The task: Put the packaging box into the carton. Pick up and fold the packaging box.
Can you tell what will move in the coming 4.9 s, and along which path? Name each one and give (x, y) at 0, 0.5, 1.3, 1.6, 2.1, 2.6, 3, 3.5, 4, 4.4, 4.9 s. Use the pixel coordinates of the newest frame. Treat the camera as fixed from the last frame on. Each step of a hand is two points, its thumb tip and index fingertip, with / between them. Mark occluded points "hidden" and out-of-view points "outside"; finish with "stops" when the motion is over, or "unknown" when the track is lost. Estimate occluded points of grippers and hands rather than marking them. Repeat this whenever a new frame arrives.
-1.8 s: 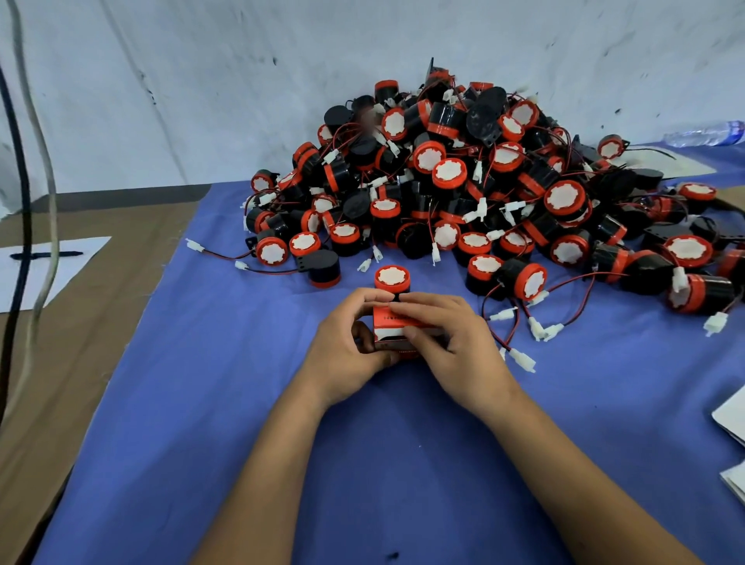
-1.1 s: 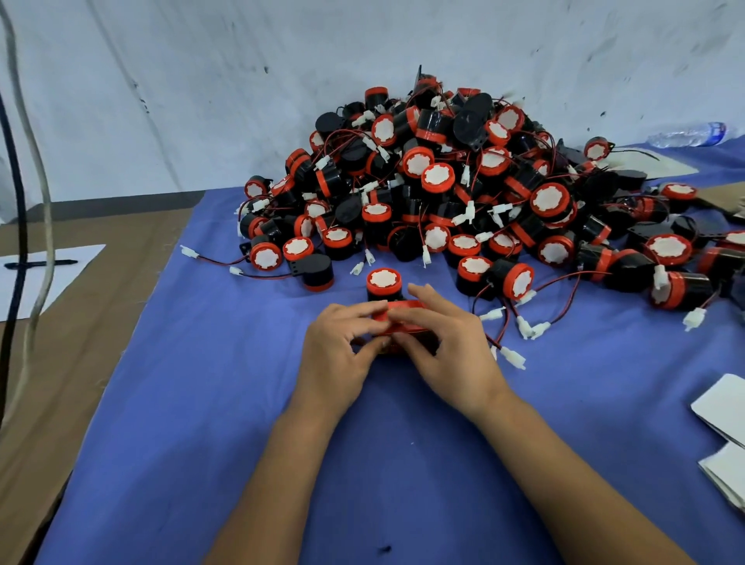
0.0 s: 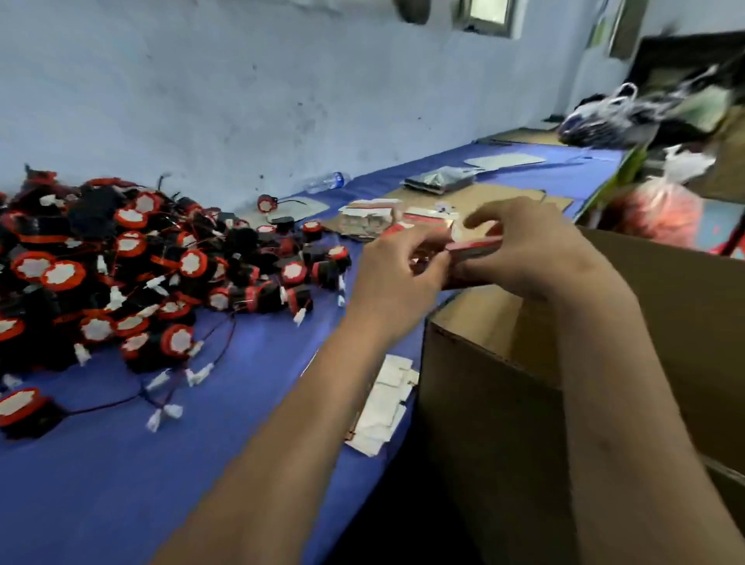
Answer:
red and white packaging box: (378, 402) (378, 402) (304, 367) (172, 384) (37, 425) (22, 444) (22, 443) outside outside (10, 437) (13, 437)
left hand: (439, 256)/(445, 235) (485, 305)/(482, 318) (272, 335)/(267, 338) (116, 365)/(120, 353) outside (27, 474)/outside (11, 481)/outside outside outside/(1, 407) outside outside
right hand: (442, 271)/(460, 231) (477, 341)/(479, 332) (290, 416)/(287, 298) (135, 449)/(138, 319) outside outside outside outside outside outside outside

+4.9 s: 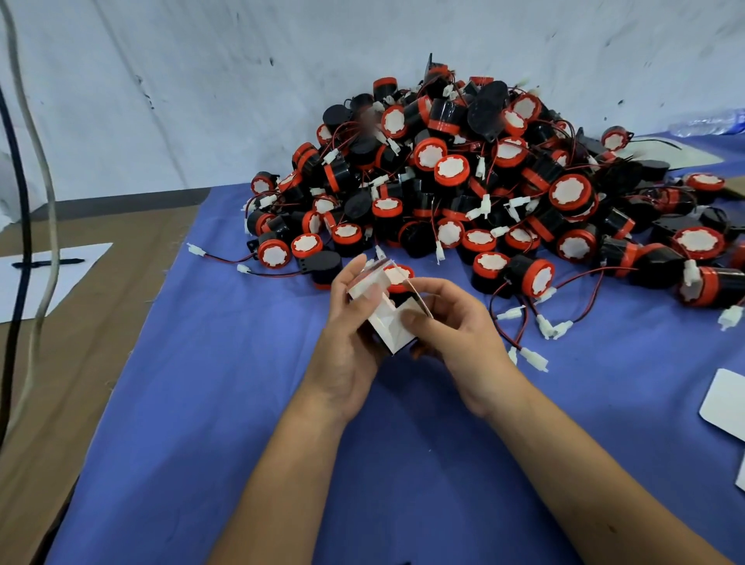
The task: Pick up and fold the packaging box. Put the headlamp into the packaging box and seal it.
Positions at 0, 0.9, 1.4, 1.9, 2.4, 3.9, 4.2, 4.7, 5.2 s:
red and white packaging box: (387, 305) (383, 303) (424, 292) (422, 290) (432, 291) (237, 289) (211, 299) (272, 286) (337, 309)
black and red wired headlamp: (324, 268) (324, 268) (324, 268) (324, 268) (324, 268) (324, 268) (322, 282) (385, 358) (414, 356)
left hand: (376, 282)/(372, 261) (369, 279)/(370, 257) (401, 306)/(400, 258) (395, 295)/(396, 254) (399, 295)/(404, 264) (239, 278)/(226, 282) (221, 290)/(206, 307) (277, 281)/(273, 305) (343, 319)/(320, 302)
right hand: (402, 315)/(401, 288) (387, 320)/(391, 290) (418, 294)/(420, 273) (421, 297)/(419, 279) (413, 311)/(417, 285) (352, 308)/(351, 277) (335, 311)/(305, 295) (382, 387)/(400, 359) (391, 379)/(398, 346)

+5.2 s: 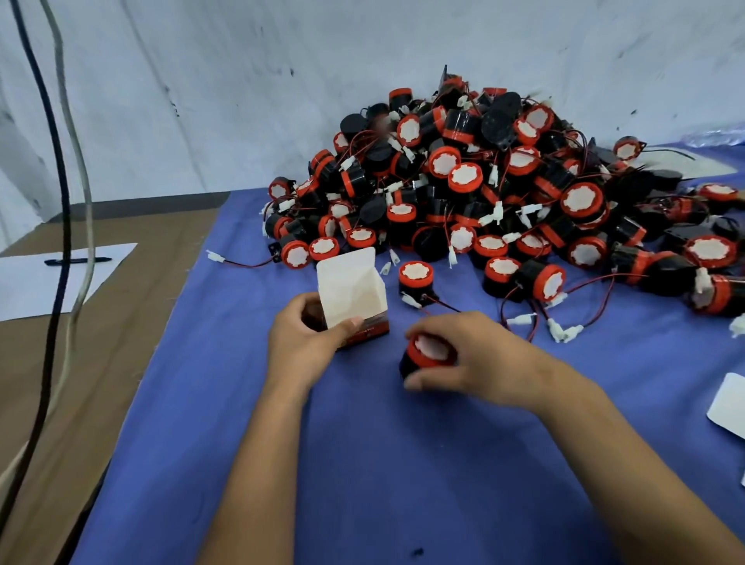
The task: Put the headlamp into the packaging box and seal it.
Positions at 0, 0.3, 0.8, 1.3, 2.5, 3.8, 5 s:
red and white packaging box: (353, 309) (393, 334) (403, 331) (411, 315) (406, 317) (417, 304) (420, 307)
black and red wired headlamp: (427, 355) (431, 310) (426, 301) (416, 319) (417, 315) hidden (421, 318)
left hand: (359, 319)/(337, 302) (411, 340)/(402, 311) (405, 339)/(412, 318) (423, 311)/(406, 302) (399, 317)/(402, 308) (415, 321)/(414, 320) (415, 350)/(420, 317)
right hand: (405, 376)/(412, 345) (404, 306)/(418, 292) (404, 332)/(431, 303) (439, 320)/(430, 289) (439, 319)/(441, 294) (419, 342)/(404, 341) (409, 332)/(415, 345)

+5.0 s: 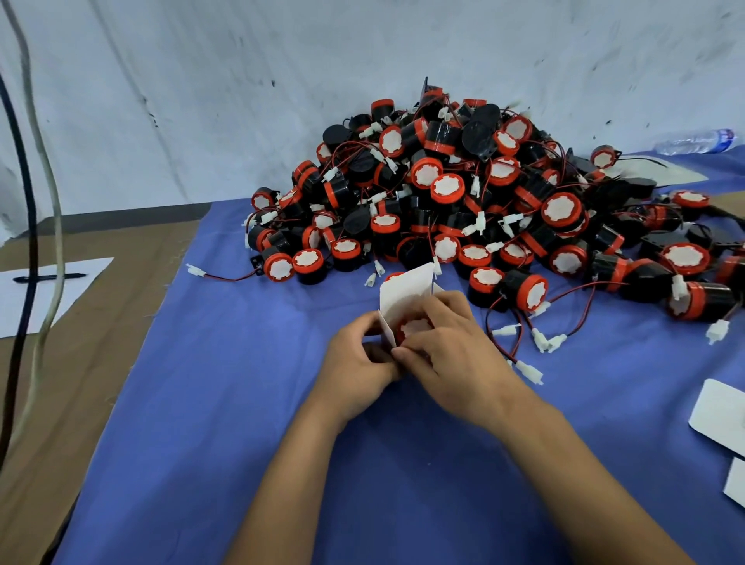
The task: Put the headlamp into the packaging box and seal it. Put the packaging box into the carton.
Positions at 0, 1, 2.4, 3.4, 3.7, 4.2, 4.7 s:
red and white packaging box: (404, 320) (394, 354) (388, 344) (391, 336) (388, 332) (384, 330) outside
left hand: (400, 364)/(404, 330) (370, 354)/(385, 332) (394, 373)/(384, 312) (373, 346)/(377, 322) (370, 350)/(375, 332) (372, 347)/(382, 338) outside
right hand: (394, 347)/(401, 359) (404, 332)/(391, 329) (403, 341)/(380, 315) (408, 344)/(406, 334) (404, 349)/(398, 337) (395, 348)/(379, 317) outside

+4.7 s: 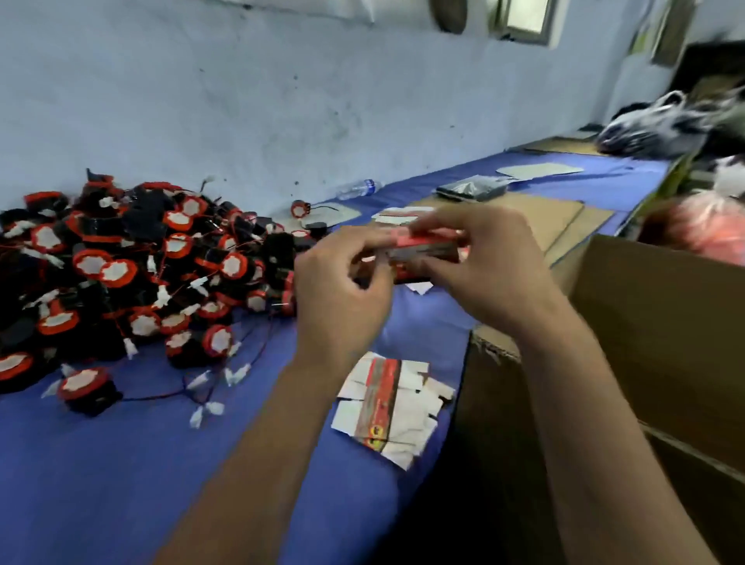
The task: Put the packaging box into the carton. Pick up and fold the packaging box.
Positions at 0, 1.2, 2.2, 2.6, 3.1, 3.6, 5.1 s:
red and white packaging box: (385, 404) (385, 404) (128, 397) (90, 427) (33, 445) (16, 447) (86, 419)
left hand: (374, 260)/(395, 235) (359, 377)/(321, 359) (9, 412)/(43, 410) (102, 492)/outside (22, 441)/outside (12, 441)/(40, 415) outside/(23, 392)
right hand: (402, 258)/(405, 230) (360, 381)/(363, 342) (97, 412)/(121, 362) (58, 410)/(46, 436) (38, 412)/(24, 419) (14, 455)/(43, 447) (60, 423)/(56, 406)

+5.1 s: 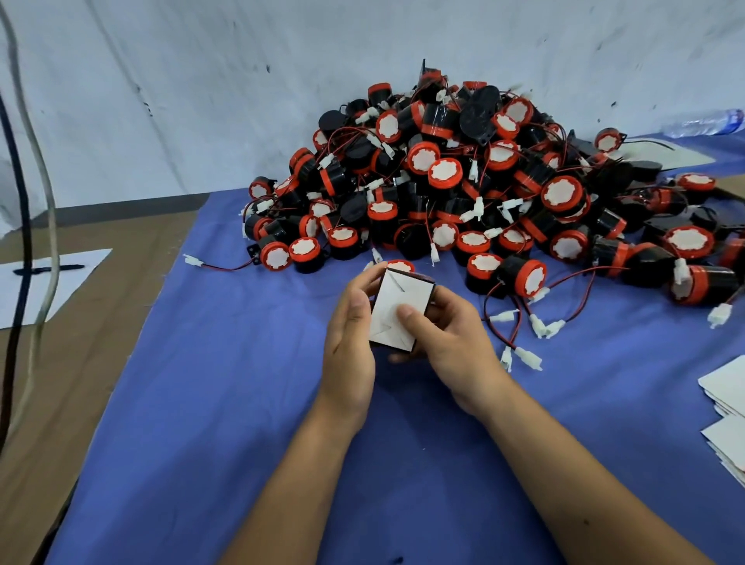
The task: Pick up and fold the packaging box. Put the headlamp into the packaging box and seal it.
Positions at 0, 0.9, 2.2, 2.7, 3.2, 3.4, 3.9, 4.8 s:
red and white packaging box: (400, 310) (410, 302) (332, 322) (354, 330) (362, 329) (359, 329) (363, 318) (362, 323)
black and red wired headlamp: (399, 268) (399, 268) (402, 276) (356, 304) (364, 309) (362, 313) (362, 315) (364, 324)
left hand: (361, 290)/(384, 267) (377, 295)/(388, 281) (296, 324)/(303, 309) (331, 321)/(348, 314) (328, 300)/(358, 304) (339, 295)/(356, 303) (357, 308)/(345, 310) (331, 314)/(350, 307)
right hand: (400, 308)/(397, 290) (401, 327)/(392, 297) (388, 285)/(408, 269) (352, 327)/(345, 275) (373, 327)/(363, 288) (377, 329)/(366, 291) (421, 302)/(404, 301) (402, 307)/(390, 296)

